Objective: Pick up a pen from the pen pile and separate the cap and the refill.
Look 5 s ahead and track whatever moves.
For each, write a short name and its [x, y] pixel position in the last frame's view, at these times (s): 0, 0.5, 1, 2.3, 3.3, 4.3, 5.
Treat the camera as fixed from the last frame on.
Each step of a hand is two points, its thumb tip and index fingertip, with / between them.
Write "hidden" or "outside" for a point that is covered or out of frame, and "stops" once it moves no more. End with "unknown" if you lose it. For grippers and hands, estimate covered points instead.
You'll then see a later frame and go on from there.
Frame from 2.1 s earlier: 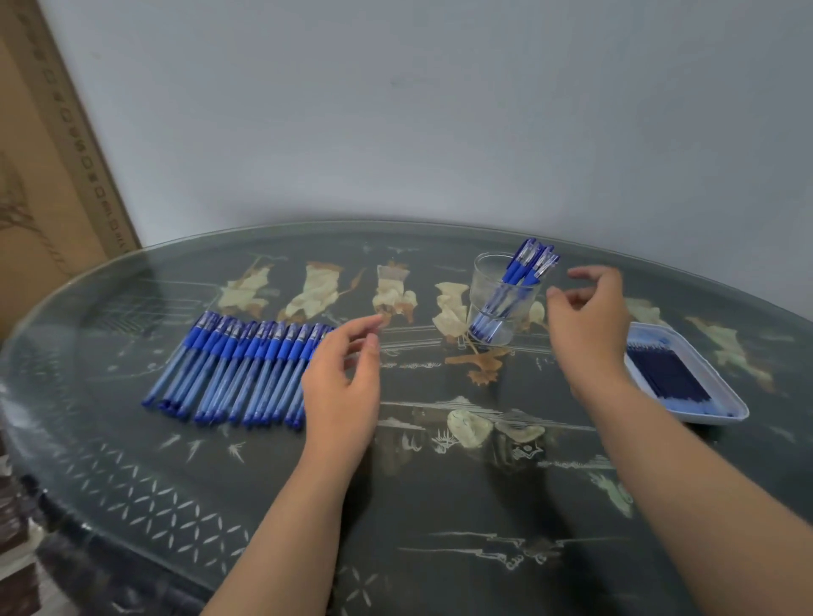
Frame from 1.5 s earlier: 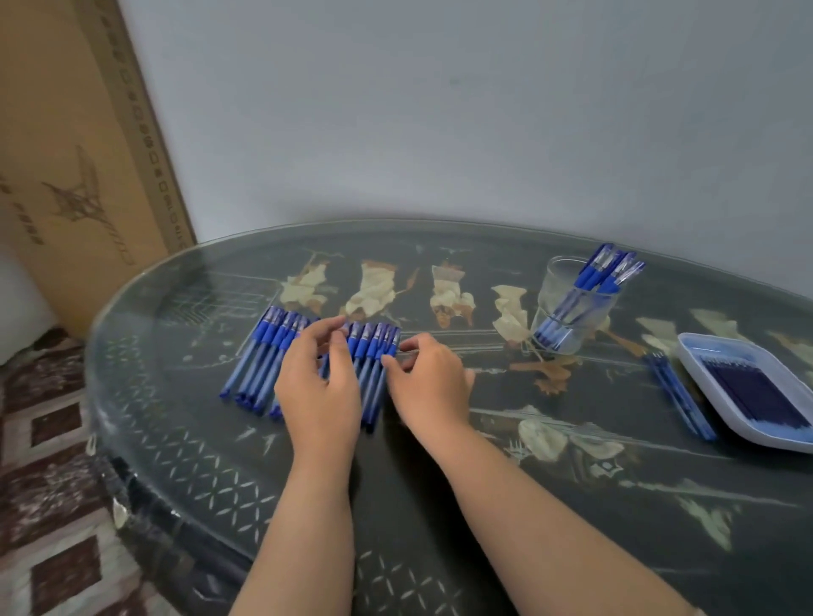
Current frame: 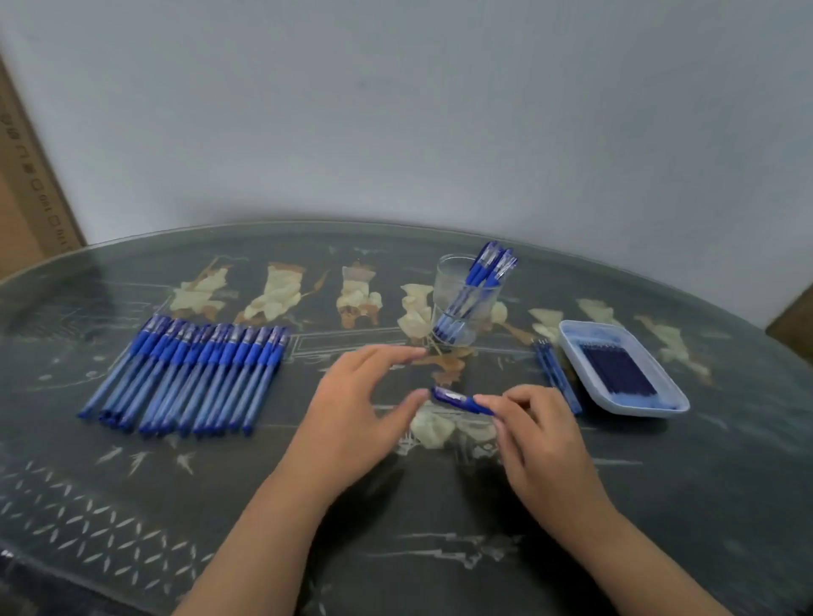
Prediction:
clear pen barrel with blue grip: [489, 409] [480, 421] [483, 422] [506, 415] [459, 397] stops
blue pen cap: [451, 398] [439, 410] [442, 413] [423, 392] [425, 400] hidden [421, 400]
small metal pen tip cone: hidden hidden hidden [458, 404] [424, 392] [416, 391] [416, 389]
left hand: [423, 393]/[423, 355] [432, 418]/[443, 409] [445, 417]/[448, 412] [412, 387]/[412, 396] [420, 383]/[417, 407] [422, 401]/[421, 392] [436, 408]/[427, 367]
right hand: [502, 418]/[486, 394] [492, 431]/[473, 412] [502, 436]/[474, 412] [508, 419]/[496, 402] [462, 402]/[445, 389] stops

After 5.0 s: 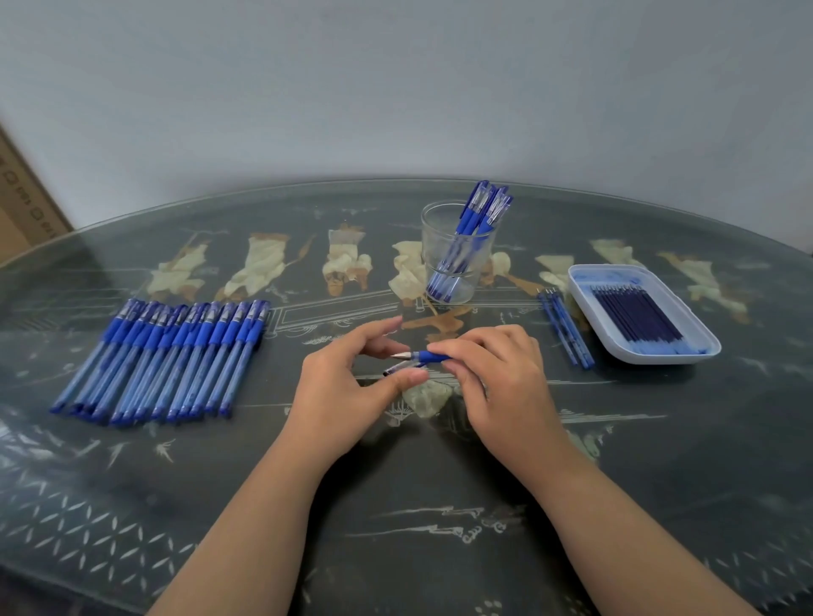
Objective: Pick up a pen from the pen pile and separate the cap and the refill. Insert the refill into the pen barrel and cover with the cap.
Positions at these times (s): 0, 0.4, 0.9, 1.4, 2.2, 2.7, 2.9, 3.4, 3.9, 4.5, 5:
clear pen barrel with blue grip: [447, 359] [449, 354] [459, 351] [458, 348] [454, 334] [440, 343] [414, 317] [371, 295] [378, 298] stops
small metal pen tip cone: [403, 356] [396, 350] [372, 360] [369, 363] hidden hidden hidden hidden hidden hidden hidden
pale blue used pen refill: hidden [405, 350] [412, 344] [412, 341] [488, 277] [505, 290] [622, 143] [558, 305] [553, 325] [563, 333] [564, 334]
left hand: [424, 376]/[412, 331] [392, 347]/[395, 350] [371, 367]/[382, 359] [373, 365]/[381, 354] [435, 378]/[434, 351] [420, 371]/[426, 348] [399, 355]/[399, 328] [374, 338]/[363, 318] stops
right hand: [455, 360]/[435, 347] [459, 356]/[440, 343] [464, 355]/[445, 339] [462, 356]/[446, 337] [462, 321]/[473, 298] [518, 276]/[522, 245] [656, 103]/[706, 45] [539, 288]/[540, 269] [530, 305]/[534, 281] [547, 307]/[540, 284] [550, 303]/[541, 280]

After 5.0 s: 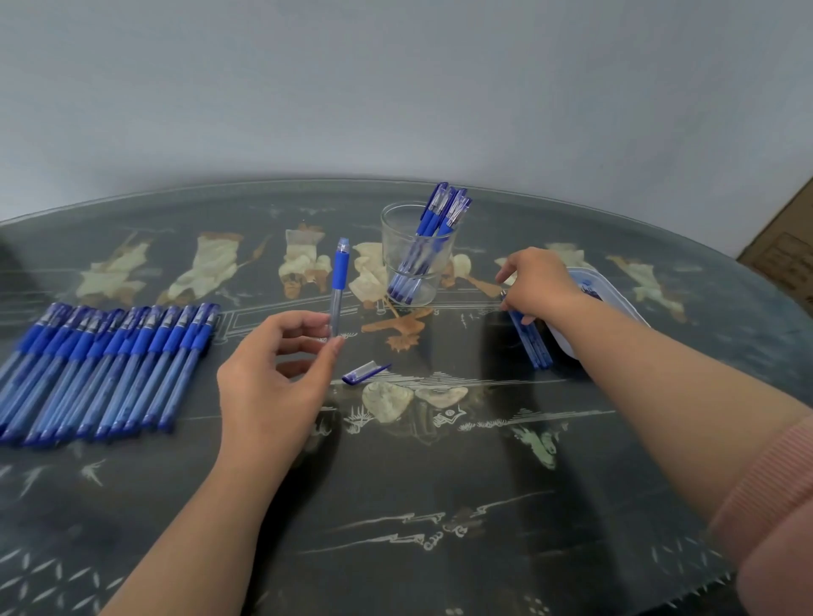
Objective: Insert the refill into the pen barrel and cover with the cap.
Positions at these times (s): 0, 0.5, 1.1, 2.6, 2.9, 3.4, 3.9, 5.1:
clear pen barrel with blue grip: [337, 301] [311, 290] [317, 293] [379, 338] [378, 337] [282, 287] [332, 307] [375, 339]
small metal pen tip cone: hidden [326, 372] [326, 372] [326, 372] [326, 372] [326, 372] [381, 306] [435, 317]
dark blue full pen refill: hidden hidden [579, 276] [523, 268] [443, 302] [282, 278] [336, 302] [375, 339]
left hand: [338, 345]/[325, 324] [319, 333]/[304, 313] [317, 335]/[312, 313] [340, 361]/[362, 341] [340, 361]/[365, 340] [279, 330]/[285, 307] [307, 341]/[323, 318] [333, 359]/[362, 340]
right hand: [509, 305]/[500, 282] [571, 301]/[568, 294] [587, 280]/[588, 258] [501, 284]/[505, 271] [437, 321]/[430, 305] [351, 359]/[344, 340] [386, 312]/[379, 300] [426, 321]/[433, 329]

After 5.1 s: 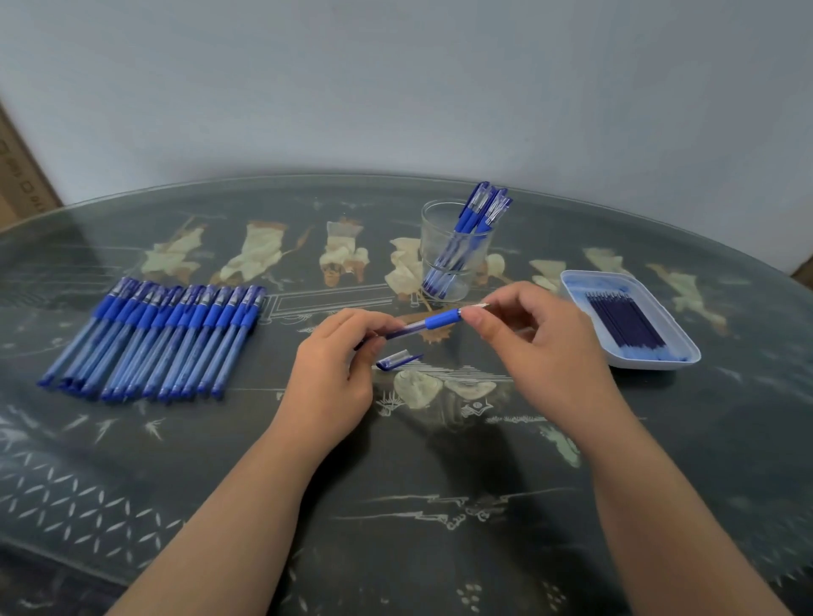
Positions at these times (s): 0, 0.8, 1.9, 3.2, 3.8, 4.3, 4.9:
clear pen barrel with blue grip: [412, 328] [411, 326] [365, 286] [427, 338] [421, 336] [419, 333] [495, 158]
blue pen cap: [396, 361] [396, 361] [396, 361] [497, 276] [464, 288] [459, 287] [536, 107]
small metal pen tip cone: [471, 309] [472, 304] [387, 232] [468, 300] hidden hidden hidden
dark blue full pen refill: [412, 328] [410, 326] [364, 286] [427, 338] [421, 336] [418, 333] [494, 163]
left hand: [370, 344]/[398, 328] [368, 343]/[397, 327] [345, 322]/[360, 302] [393, 368]/[421, 342] [393, 366]/[418, 337] [392, 366]/[416, 339] [319, 319]/[324, 300]
right hand: [462, 313]/[469, 320] [457, 321]/[463, 300] [417, 360]/[414, 308] [503, 287]/[503, 253] [466, 299]/[465, 283] [460, 299]/[463, 288] [545, 118]/[542, 81]

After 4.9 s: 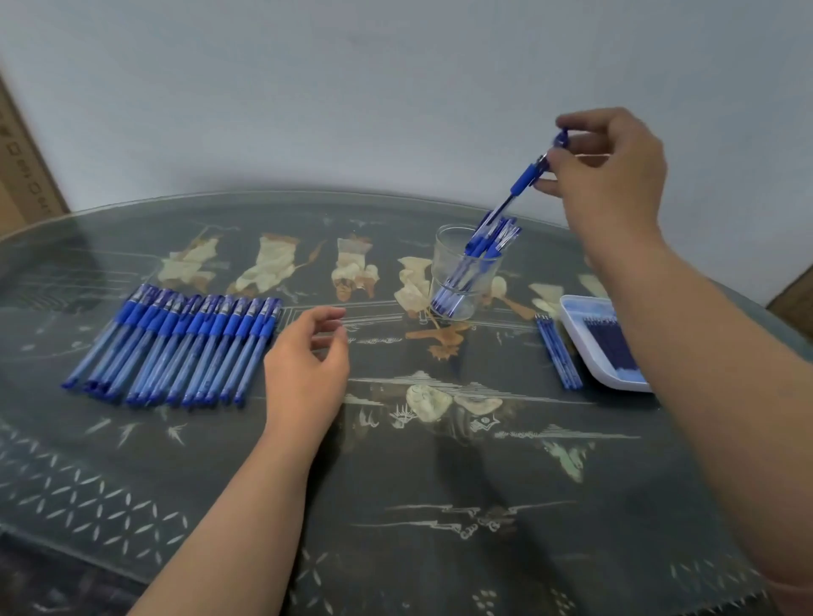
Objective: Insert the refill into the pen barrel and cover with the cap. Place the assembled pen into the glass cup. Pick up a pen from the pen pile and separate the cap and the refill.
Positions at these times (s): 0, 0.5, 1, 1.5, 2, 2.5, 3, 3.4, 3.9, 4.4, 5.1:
clear pen barrel with blue grip: [513, 193] [460, 262] [472, 263] [473, 266] hidden hidden hidden hidden hidden hidden hidden
blue pen cap: [551, 151] [476, 226] [498, 228] [504, 232] hidden hidden hidden hidden hidden hidden hidden
clear pen barrel with blue grip: [258, 352] [258, 352] [258, 352] [258, 352] [258, 352] [262, 352] [292, 325] [447, 368] [483, 374] [495, 374] [495, 375]
blue pen cap: [276, 311] [276, 311] [276, 311] [276, 311] [276, 311] [276, 312] [286, 306] [409, 342] [442, 352] [451, 361] [444, 356]
left hand: [339, 332]/[344, 315] [339, 334]/[346, 315] [340, 337]/[349, 317] [339, 332]/[346, 309] [128, 319]/[138, 301] [137, 316]/[145, 299] [140, 317]/[147, 300] [342, 330]/[340, 294] [444, 359]/[444, 353] [458, 367]/[459, 360] [442, 355]/[442, 359]
right hand: [559, 160]/[558, 129] [479, 228]/[475, 213] [496, 237]/[493, 221] [518, 237]/[512, 218] [336, 343]/[330, 347] [269, 335]/[282, 314] [297, 320]/[328, 294] [449, 374]/[450, 337] [468, 383]/[462, 357] [475, 381]/[470, 365] [472, 376]/[470, 365]

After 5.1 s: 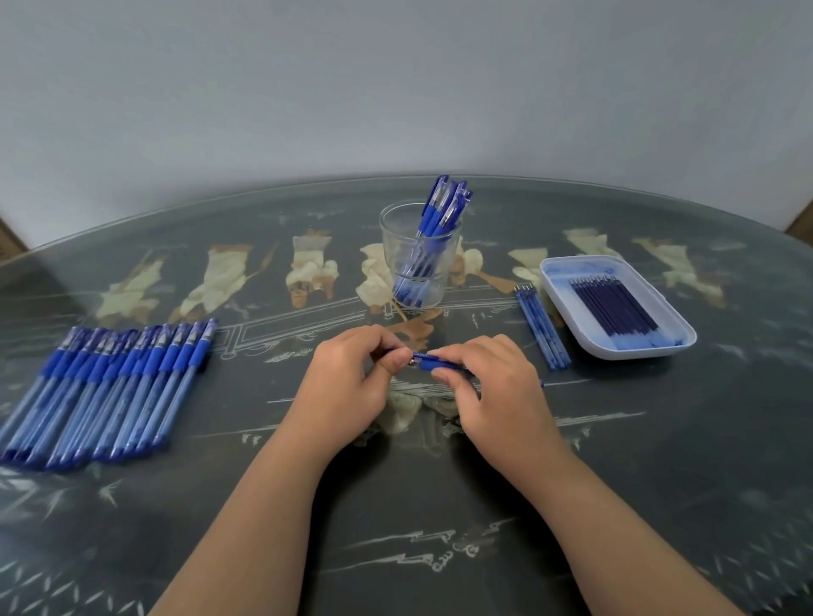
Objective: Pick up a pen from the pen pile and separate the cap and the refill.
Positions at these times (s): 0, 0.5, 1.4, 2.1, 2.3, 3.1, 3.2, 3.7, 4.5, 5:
clear pen barrel with blue grip: [465, 370] [491, 360] [461, 364] [465, 360] [468, 359] [467, 358] [467, 358] [471, 357] [483, 354] [441, 359]
blue pen cap: [401, 358] [337, 327] [370, 364] [371, 363] [371, 363] [371, 363] [371, 363] [371, 363] [371, 363] hidden
small metal pen tip cone: hidden [439, 343] [414, 356] [415, 352] [410, 348] [414, 349] [410, 348] [373, 332] hidden hidden
left hand: [402, 356]/[402, 360] [327, 314]/[340, 334] [419, 361]/[414, 357] [418, 356]/[414, 352] [428, 371]/[418, 329] [411, 358]/[410, 344] [407, 349]/[407, 348] [367, 339]/[371, 332] [380, 369]/[374, 350] [428, 398]/[431, 363]
right hand: [440, 373]/[436, 361] [470, 366]/[469, 351] [444, 372]/[438, 359] [442, 365]/[439, 352] [445, 364]/[440, 350] [443, 365]/[437, 350] [444, 364]/[438, 350] [449, 361]/[443, 345] [456, 353]/[453, 336] [444, 329]/[452, 317]

